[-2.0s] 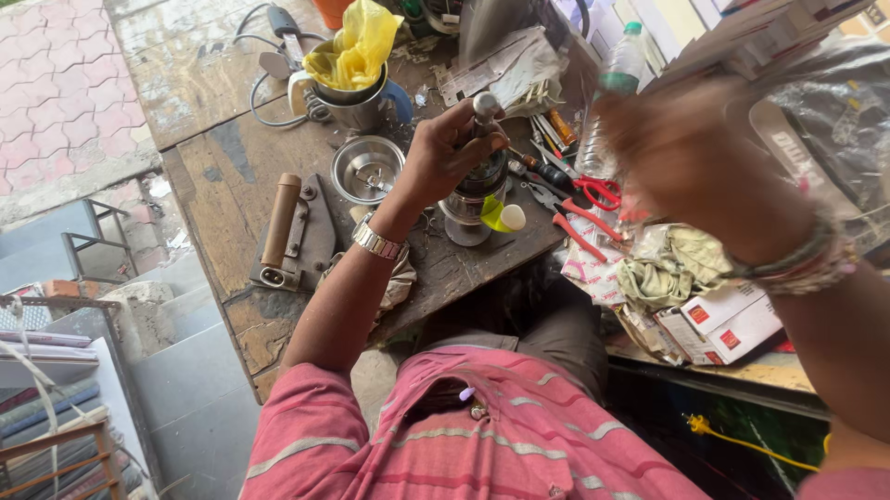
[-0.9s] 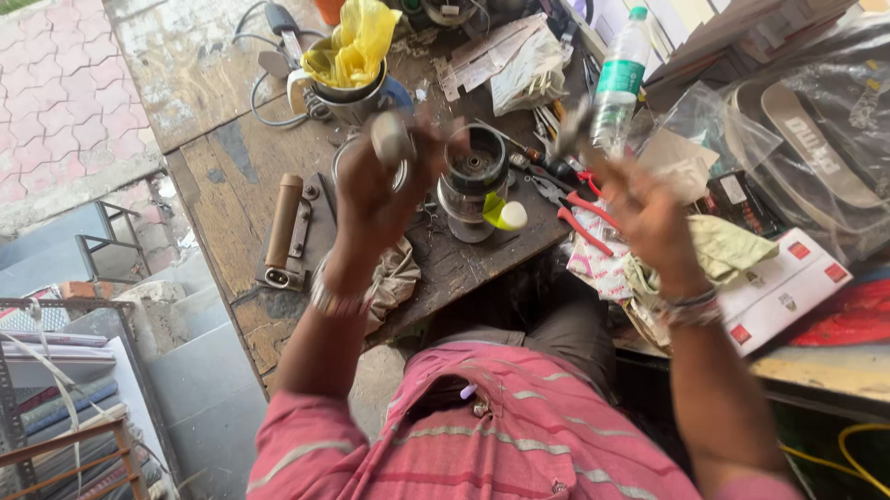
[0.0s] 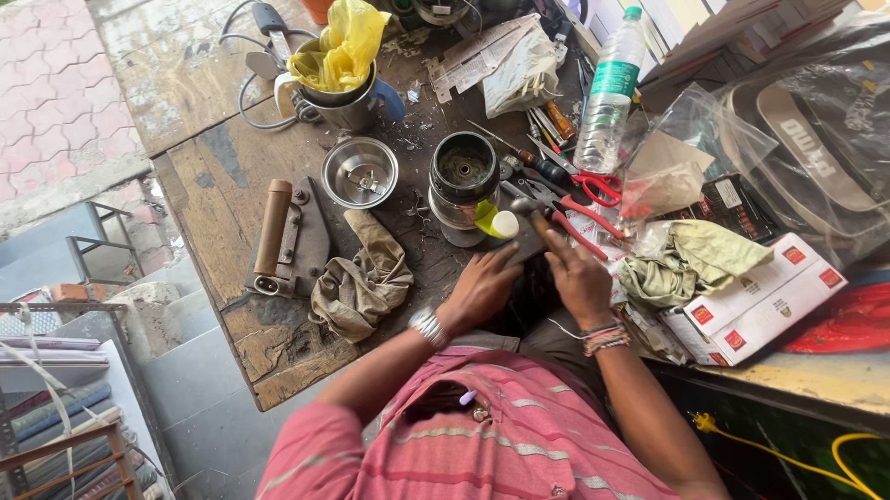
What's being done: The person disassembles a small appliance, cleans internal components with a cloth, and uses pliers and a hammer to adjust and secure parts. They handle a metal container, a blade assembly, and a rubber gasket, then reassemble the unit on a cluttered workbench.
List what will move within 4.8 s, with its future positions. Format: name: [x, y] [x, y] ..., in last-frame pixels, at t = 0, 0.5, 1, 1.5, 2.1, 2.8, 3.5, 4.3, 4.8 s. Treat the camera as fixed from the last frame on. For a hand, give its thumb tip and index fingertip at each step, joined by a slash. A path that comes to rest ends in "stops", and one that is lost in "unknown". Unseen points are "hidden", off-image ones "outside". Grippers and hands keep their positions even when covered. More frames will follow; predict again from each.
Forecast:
wooden-handled hammer: [544, 218] [528, 230] stops
steel mixer jar with green handle: [464, 182] [464, 182] [363, 139] [394, 152] [378, 265] [400, 263] [396, 274] [403, 276] [407, 247]
T-handle socket wrench: hidden hidden hidden hidden hidden hidden [543, 126] [540, 156] [565, 265]
left hand: [510, 279]/[520, 263] [499, 185]/[423, 110] [316, 109]/[343, 91] [346, 120]/[384, 116] [352, 238]/[375, 230] [367, 233]/[396, 232] [367, 238]/[397, 239] [369, 245]/[398, 243] [368, 219]/[395, 215]
right hand: [547, 257]/[550, 232] [532, 269]/[531, 235] [512, 296]/[514, 261] [497, 288]/[497, 255] [572, 201]/[572, 189] [555, 181]/[550, 173] [539, 136]/[540, 135] [573, 164]/[567, 163] [586, 286]/[598, 263]

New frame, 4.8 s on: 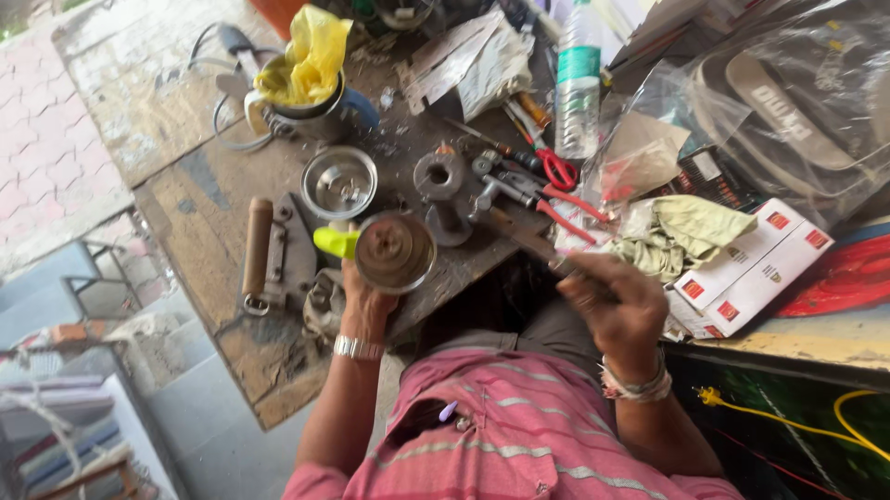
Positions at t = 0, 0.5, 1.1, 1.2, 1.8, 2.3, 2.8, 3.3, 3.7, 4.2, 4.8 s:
steel mixer jar with green handle: [394, 253] [404, 224] [405, 233] [403, 242] [415, 273] [410, 282] [401, 281] [412, 294] [426, 284] [421, 293] [408, 297]
T-handle socket wrench: [542, 254] [454, 261] [458, 269] [457, 269] [477, 288] [482, 289] [476, 292] [461, 309] [485, 302] [481, 302] [476, 316]
left hand: [351, 229]/[377, 222] [337, 186]/[370, 185] [341, 201]/[359, 196] [342, 211]/[358, 207] [382, 240]/[395, 232] [367, 248]/[385, 248] [359, 244]/[374, 241] [381, 241]/[401, 250] [389, 241]/[405, 239] [387, 255]/[403, 257] [373, 252]/[390, 258]
right hand: [564, 273]/[574, 249] [478, 291]/[486, 267] [481, 295]/[479, 275] [478, 295]/[478, 272] [493, 298]/[487, 286] [694, 385]/[708, 374] [490, 303]/[475, 285] [480, 331]/[470, 298] [500, 340]/[493, 303] [763, 486]/[744, 466] [519, 322]/[493, 290]

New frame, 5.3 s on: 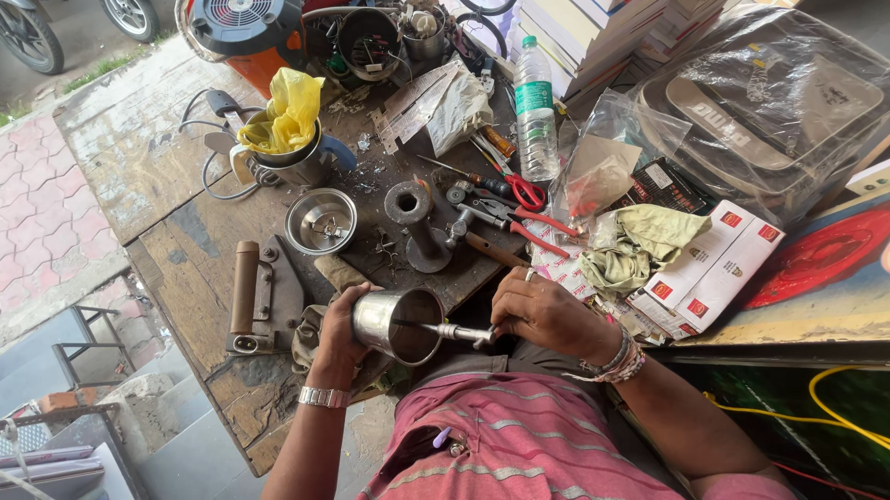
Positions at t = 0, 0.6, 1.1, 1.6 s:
right hand: [500, 335]/[501, 320] [493, 337]/[487, 327] [490, 348]/[484, 331] [472, 336]/[460, 323]

